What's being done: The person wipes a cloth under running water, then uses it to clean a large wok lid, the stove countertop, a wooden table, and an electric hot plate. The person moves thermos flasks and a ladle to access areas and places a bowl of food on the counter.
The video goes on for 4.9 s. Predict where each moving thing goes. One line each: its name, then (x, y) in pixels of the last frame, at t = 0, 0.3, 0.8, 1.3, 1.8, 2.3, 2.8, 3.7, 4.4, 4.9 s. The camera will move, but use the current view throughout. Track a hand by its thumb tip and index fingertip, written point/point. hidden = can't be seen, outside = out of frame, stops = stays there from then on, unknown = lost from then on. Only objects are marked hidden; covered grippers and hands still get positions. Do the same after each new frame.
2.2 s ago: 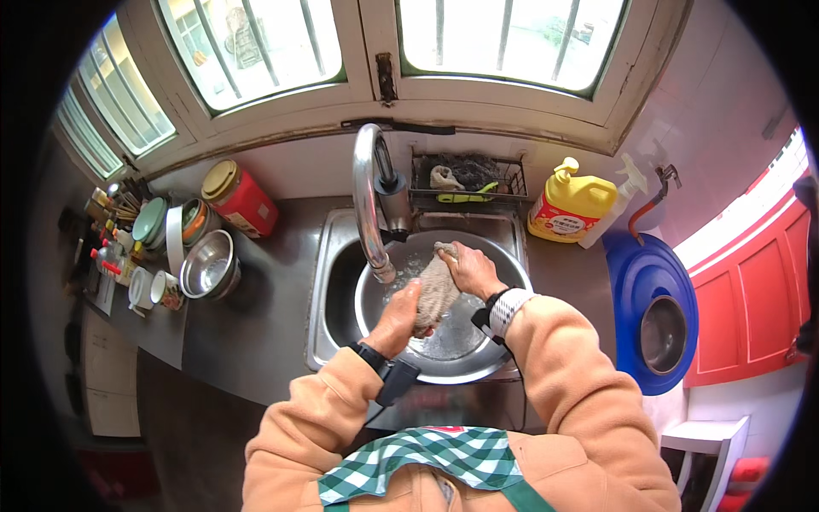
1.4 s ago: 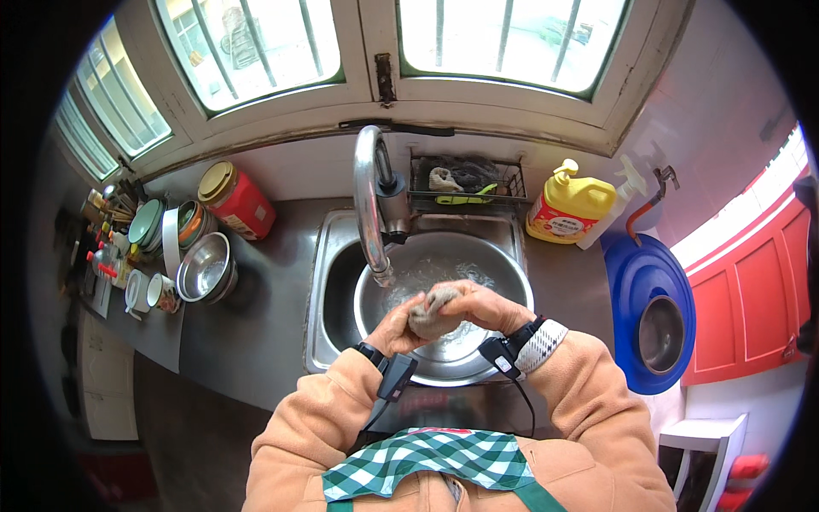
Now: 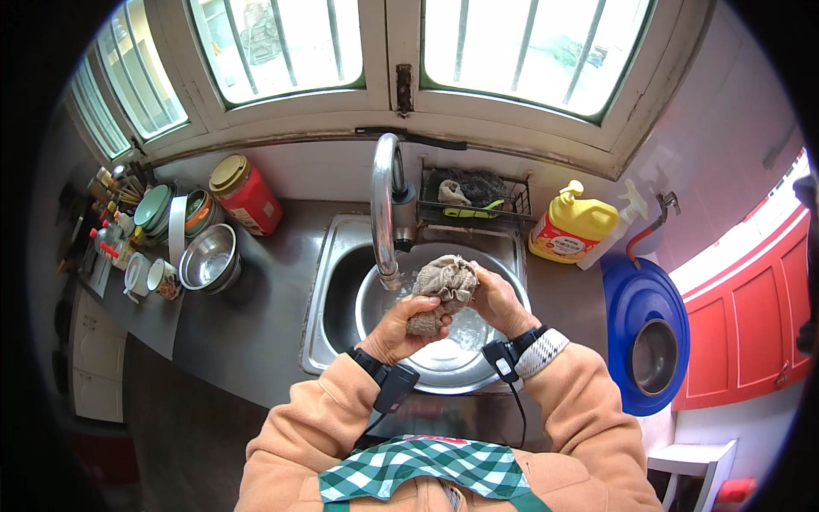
beige cleaning cloth: (443, 289) (429, 285) (465, 309) (461, 305) (451, 296) (489, 337) (455, 316) (453, 343) outside (706, 507)
left hand: (434, 302)/(446, 291) (434, 300)/(444, 286) (471, 321)/(490, 319) (470, 323)/(464, 307) (468, 314)/(468, 318) (493, 355)/(500, 357) (470, 346)/(461, 318) (436, 354)/(442, 326) outside (712, 507)/(713, 502)
right hand: (475, 260)/(453, 268) (452, 299)/(451, 299) (484, 293)/(447, 259) (449, 284)/(445, 281) (484, 261)/(454, 251) (479, 328)/(488, 324) (445, 300)/(438, 300) (493, 317)/(467, 309) (689, 469)/(698, 460) outside

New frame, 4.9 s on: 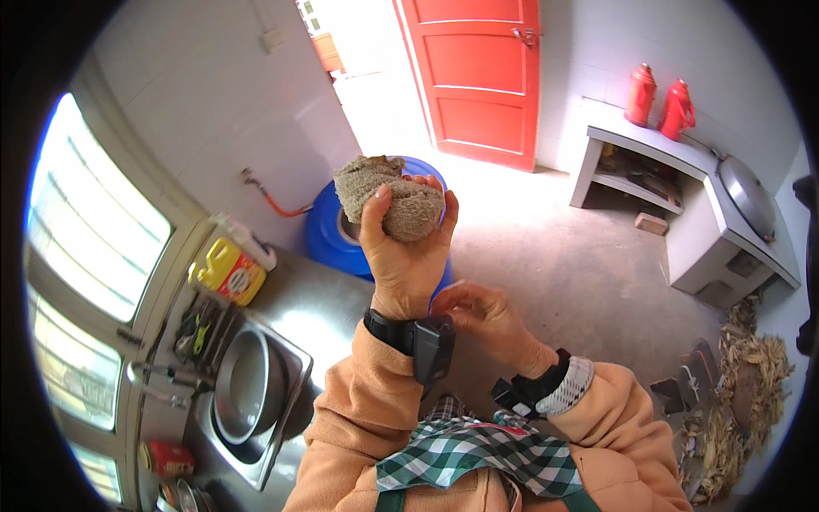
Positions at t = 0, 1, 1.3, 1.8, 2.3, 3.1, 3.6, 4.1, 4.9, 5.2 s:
beige cleaning cloth: (389, 198) (686, 185) (701, 179) (740, 203) (746, 214) (759, 223) (761, 207) (760, 197) (735, 184) (737, 179)
left hand: (382, 188)/(404, 178) (680, 174)/(683, 178) (696, 154)/(701, 159) (727, 197)/(743, 203) (738, 205)/(747, 217) (741, 202)/(745, 207) (750, 183)/(751, 188) (739, 157)/(735, 157) (728, 181)/(728, 182) (735, 183)/(734, 184)
right hand: (445, 314)/(436, 303) (695, 185)/(690, 181) (710, 186)/(703, 190) (741, 202)/(745, 206) (750, 218)/(753, 224) (772, 238)/(771, 235) (777, 222)/(774, 221) (772, 208)/(775, 208) (733, 189)/(727, 176) (736, 176)/(733, 169)

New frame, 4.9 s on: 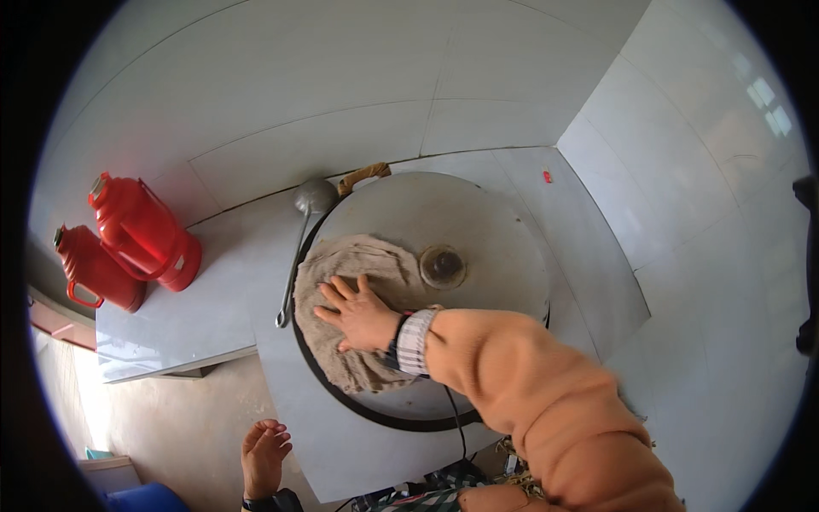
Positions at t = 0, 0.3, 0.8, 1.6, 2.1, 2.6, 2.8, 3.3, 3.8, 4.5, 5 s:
beige cleaning cloth: (358, 307) (375, 263) (492, 296) (464, 234) (514, 322) (446, 404) (431, 364) (420, 323) (287, 301) (315, 406) (456, 480)
left hand: (269, 428)/(272, 425) (296, 415)/(300, 410) (386, 334)/(387, 317) (425, 317)/(415, 259) (423, 302)/(414, 250) (387, 312)/(357, 258) (346, 351)/(317, 304) (413, 364)/(408, 327) (297, 305)/(293, 322) (315, 419)/(308, 410) (459, 478)/(460, 467)
right hand: (341, 347)/(318, 308) (365, 266)/(359, 235) (484, 332)/(489, 298) (453, 229)/(456, 197) (518, 321)/(533, 322) (466, 380)/(469, 364) (445, 378)/(449, 351) (454, 292)/(463, 262) (448, 296)/(461, 262) (450, 284)/(462, 253) (476, 493)/(482, 468)

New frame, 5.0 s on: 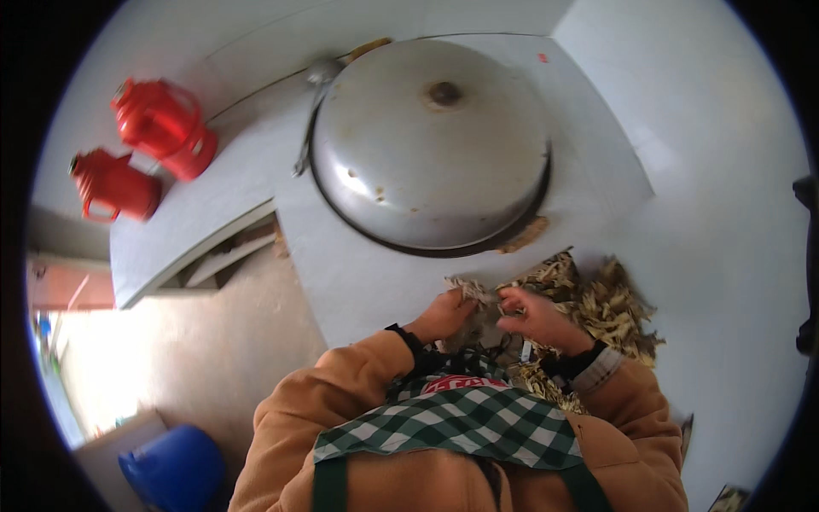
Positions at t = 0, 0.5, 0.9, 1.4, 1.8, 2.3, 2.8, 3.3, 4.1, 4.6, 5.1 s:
beige cleaning cloth: (476, 311) (584, 237) (566, 199) (555, 120) (502, 76) (443, 51) (530, 85) (538, 77) (641, 260) (642, 287) (656, 215)
large metal wok lid: (431, 141) (431, 141) (431, 141) (433, 143) (433, 140) (431, 137) (432, 140) (432, 139) (419, 137) (406, 136) (429, 140)
left hand: (479, 305)/(479, 298) (468, 177)/(465, 149) (428, 96)/(414, 70) (432, 103)/(424, 89) (435, 110)/(428, 92) (435, 117)/(427, 96) (427, 113)/(422, 94) (424, 109)/(416, 95) (406, 83)/(395, 75) (401, 82)/(390, 75) (421, 89)/(415, 78)
right hand: (498, 321)/(501, 296) (587, 250)/(588, 232) (568, 222)/(569, 202) (554, 132)/(546, 112) (507, 84)/(488, 72) (443, 67)/(426, 63) (525, 97)/(522, 80) (532, 83)/(524, 66) (647, 248)/(648, 249) (651, 278)/(648, 275) (663, 205)/(655, 200)

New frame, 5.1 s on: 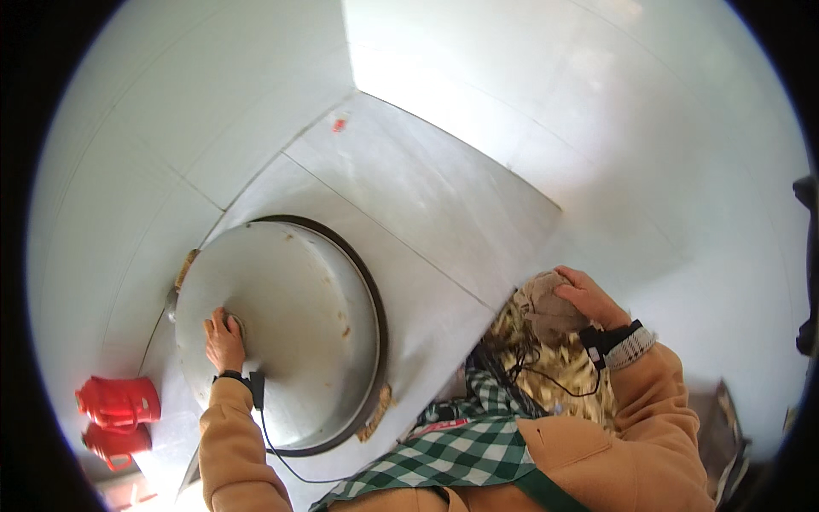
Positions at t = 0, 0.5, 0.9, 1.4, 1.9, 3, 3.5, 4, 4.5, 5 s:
beige cleaning cloth: (550, 305) (402, 195) (379, 130) (336, 129) (372, 109) (332, 200) (243, 221) (394, 239) (408, 205) (349, 131)
large metal wok lid: (278, 334) (270, 342) (270, 330) (269, 321) (271, 321) (268, 331) (261, 321) (269, 328) (277, 333) (275, 323)
small red lighter: (340, 123) (340, 123) (345, 127) (292, 177) stops
left hand: (229, 318)/(220, 308) (227, 360)/(217, 345) (233, 372)/(220, 352) (229, 376)/(217, 365) (226, 373)/(216, 360) (234, 361)/(223, 344) (236, 361)/(223, 342) (233, 356)/(222, 338) (224, 359)/(216, 341) (223, 364)/(214, 349)
right hand: (555, 289)/(546, 278) (401, 212)/(385, 196) (375, 141)/(374, 130) (349, 135)/(342, 124) (378, 121)/(382, 112) (343, 219)/(321, 213) (257, 225)/(240, 232) (410, 251)/(400, 253) (417, 234)/(404, 226) (360, 144)/(355, 134)

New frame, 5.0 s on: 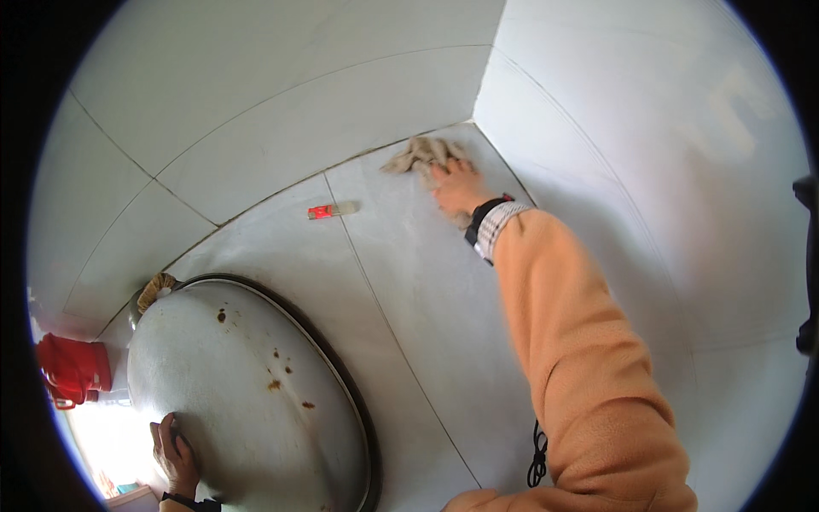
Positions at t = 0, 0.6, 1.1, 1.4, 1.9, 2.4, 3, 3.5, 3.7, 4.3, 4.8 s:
beige cleaning cloth: (430, 163) (487, 166) outside (443, 282) (342, 220) (490, 221) (265, 220) (334, 268) (406, 348) (424, 503) (538, 418)
large metal wok lid: (247, 402) (248, 413) (246, 423) (241, 426) (235, 424) (230, 426) (218, 418) (236, 429) (242, 438) (245, 410) (228, 415)
left hand: (177, 437)/(169, 414) (176, 435)/(167, 411) (181, 416)/(174, 395) (185, 424)/(176, 403) (190, 434)/(177, 411) (192, 431)/(180, 409) (195, 440)/(180, 415) (185, 425)/(176, 405) (185, 414)/(176, 396) (183, 389)/(173, 379) (156, 381)/(144, 368)
right hand: (438, 189)/(436, 170) (484, 199)/(492, 175) (610, 486)/(608, 471) (480, 288)/(467, 244) (368, 240)/(355, 214) (500, 179)/(496, 162) (276, 244)/(251, 235) (371, 285)/(338, 281) (429, 378)/(399, 363) outside (548, 445)/(546, 432)

